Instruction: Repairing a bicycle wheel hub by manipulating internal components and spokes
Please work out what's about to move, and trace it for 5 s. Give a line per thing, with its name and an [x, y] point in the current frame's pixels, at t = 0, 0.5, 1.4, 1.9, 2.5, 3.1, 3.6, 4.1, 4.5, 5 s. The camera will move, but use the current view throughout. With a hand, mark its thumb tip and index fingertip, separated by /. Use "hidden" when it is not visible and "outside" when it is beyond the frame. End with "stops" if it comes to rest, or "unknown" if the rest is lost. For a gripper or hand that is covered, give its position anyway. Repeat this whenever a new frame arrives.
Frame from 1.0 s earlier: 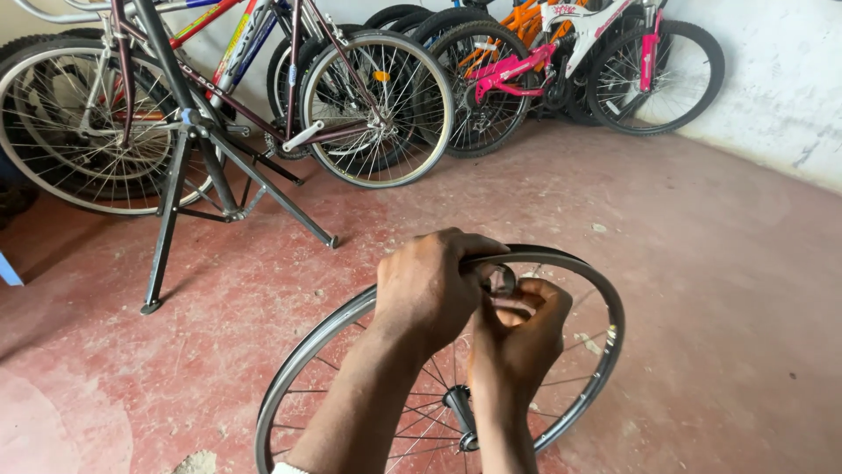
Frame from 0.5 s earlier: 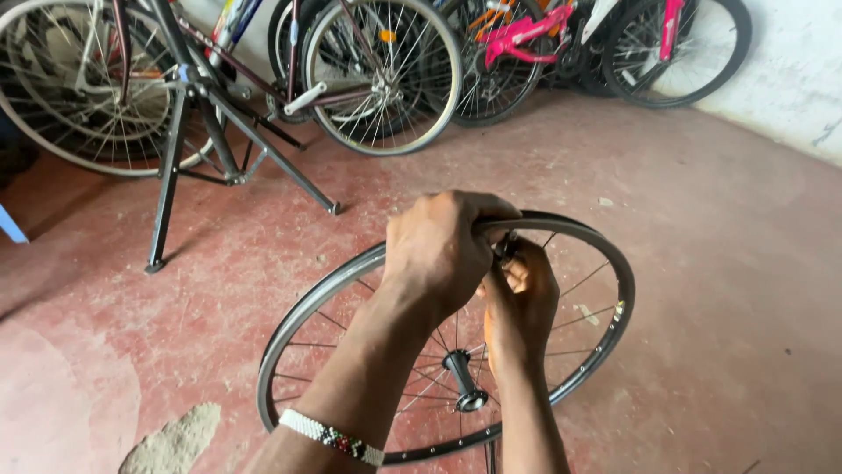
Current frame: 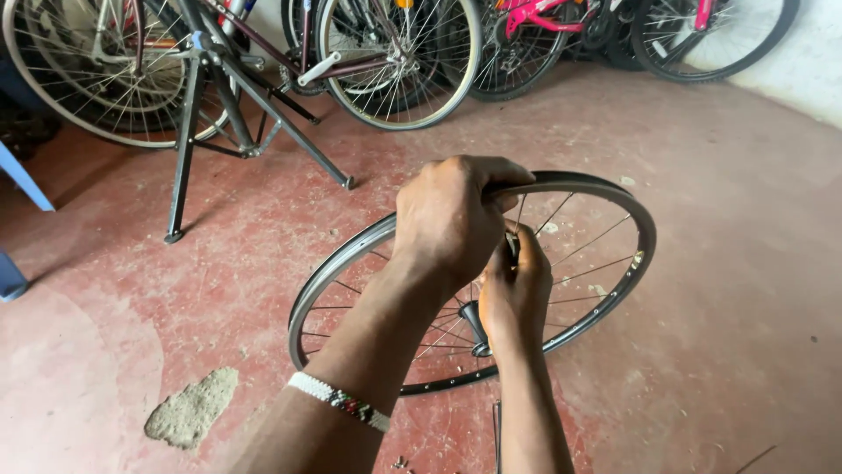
black spoked bicycle wheel: [471, 283] [464, 296] [475, 301] [455, 291] [416, 295] [412, 282] [405, 280] [401, 277] [399, 275] [396, 272]
round metal spoke wrench: [510, 249] [578, 346] [548, 460] stops
single thin wheel spoke: hidden hidden hidden hidden [527, 438] [480, 370] [479, 362] [469, 360] [456, 370] [452, 370]
left hand: [509, 202]/[527, 185] [506, 199]/[521, 181] [506, 207]/[534, 191] [474, 185]/[492, 171] [429, 198]/[440, 182] [406, 185]/[414, 169] [395, 190]/[402, 171] [397, 191]/[404, 171] [391, 187]/[402, 164] [393, 179]/[405, 163]
right hand: [500, 244]/[490, 228] [570, 325]/[560, 323] [494, 472]/outside unknown

